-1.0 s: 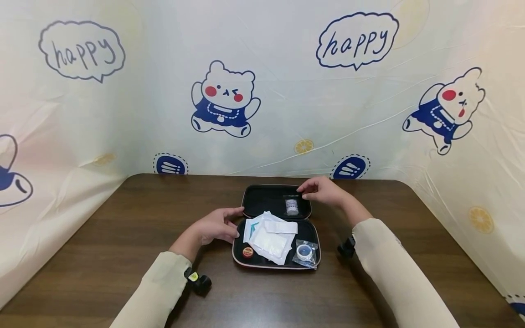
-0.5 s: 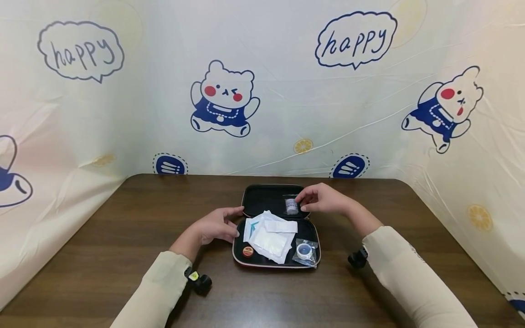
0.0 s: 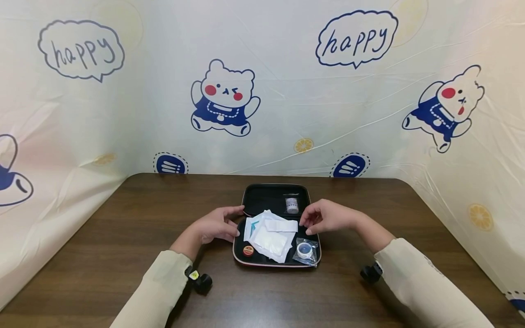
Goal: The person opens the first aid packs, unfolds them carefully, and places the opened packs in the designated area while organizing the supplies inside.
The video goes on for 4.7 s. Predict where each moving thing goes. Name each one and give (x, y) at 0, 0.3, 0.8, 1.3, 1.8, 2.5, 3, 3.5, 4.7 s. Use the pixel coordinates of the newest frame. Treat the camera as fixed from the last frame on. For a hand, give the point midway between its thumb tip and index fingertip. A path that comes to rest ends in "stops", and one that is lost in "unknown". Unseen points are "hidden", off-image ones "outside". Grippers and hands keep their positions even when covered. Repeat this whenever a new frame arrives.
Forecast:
tape roll in clear wrapper: (305, 251) (306, 251) (306, 253) (306, 244) (305, 227) (293, 201) (288, 192) (280, 185) (274, 193)
right hand: (296, 230) (298, 243) (296, 248) (294, 240) (293, 219) (283, 193) (280, 185) (274, 178) (267, 187)

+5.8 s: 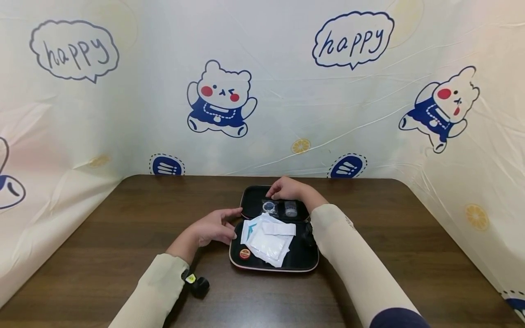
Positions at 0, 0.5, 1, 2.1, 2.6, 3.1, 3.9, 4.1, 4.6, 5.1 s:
small round red tin: (244, 253) (244, 253) (244, 253) (244, 253) (244, 253) (247, 255) (249, 257) (250, 256) (250, 253) (254, 236)
right hand: (262, 198) (267, 195) (269, 193) (247, 232) (240, 243) (240, 255) (241, 258) (241, 258) (244, 253) (247, 236)

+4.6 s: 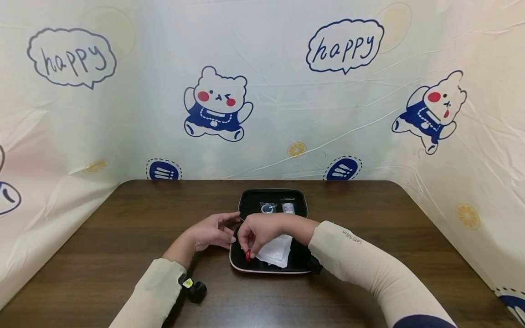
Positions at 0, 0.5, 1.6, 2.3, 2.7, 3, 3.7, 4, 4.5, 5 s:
small round red tin: (248, 255) (251, 238) (267, 196) (262, 189) (258, 190) (257, 190) (256, 198) (254, 202) (250, 208) (250, 208)
right hand: (241, 255) (244, 238) (258, 195) (253, 187) (250, 188) (250, 188) (250, 197) (247, 199) (245, 200) (248, 197)

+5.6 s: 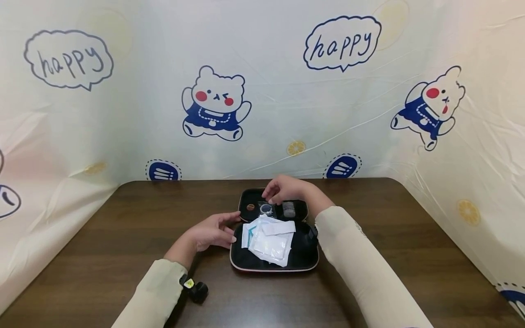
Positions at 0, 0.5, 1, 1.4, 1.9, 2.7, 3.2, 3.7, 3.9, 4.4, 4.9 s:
left hand: (230, 227) (230, 227) (230, 227) (231, 227) (230, 227) (226, 231) (236, 226) (251, 226) (256, 226) (259, 229) (263, 236)
right hand: (259, 201) (266, 210) (272, 218) (277, 217) (288, 214) (303, 221) (303, 231) (303, 237) stops

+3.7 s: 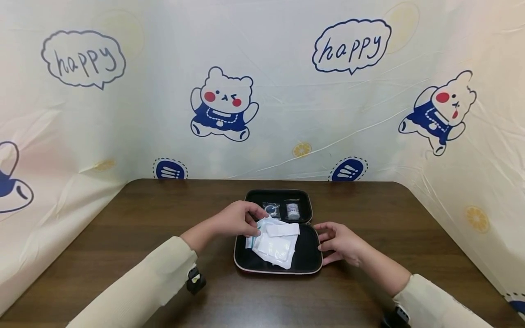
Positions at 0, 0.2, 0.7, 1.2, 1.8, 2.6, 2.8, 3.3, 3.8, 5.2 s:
narrow white bandage strip: (283, 230) (283, 230) (284, 231) (285, 232) (272, 229) (272, 230) (272, 231) (266, 232) (264, 233) (276, 261)
white and teal wipe packet: (250, 241) (250, 241) (250, 241) (251, 243) (287, 247) stops
left hand: (256, 226) (261, 226) (264, 230) (268, 237) (255, 237) (257, 236) (255, 236) (252, 232) (253, 233) (264, 259)

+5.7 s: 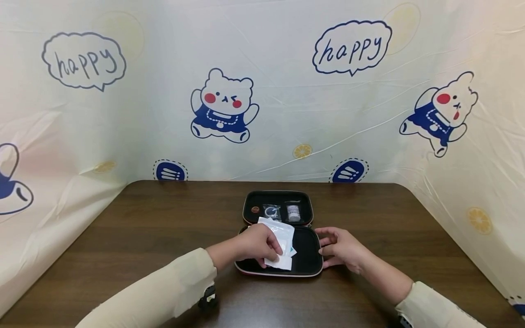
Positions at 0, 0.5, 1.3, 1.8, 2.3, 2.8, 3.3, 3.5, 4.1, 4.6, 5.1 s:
narrow white bandage strip: (280, 262) (282, 263) (286, 264) (290, 265) (295, 266) stops
left hand: (271, 261) (272, 261) (268, 265) (274, 267) (272, 264) (279, 265) (275, 263) (270, 259) (262, 255) (262, 244) (256, 235)

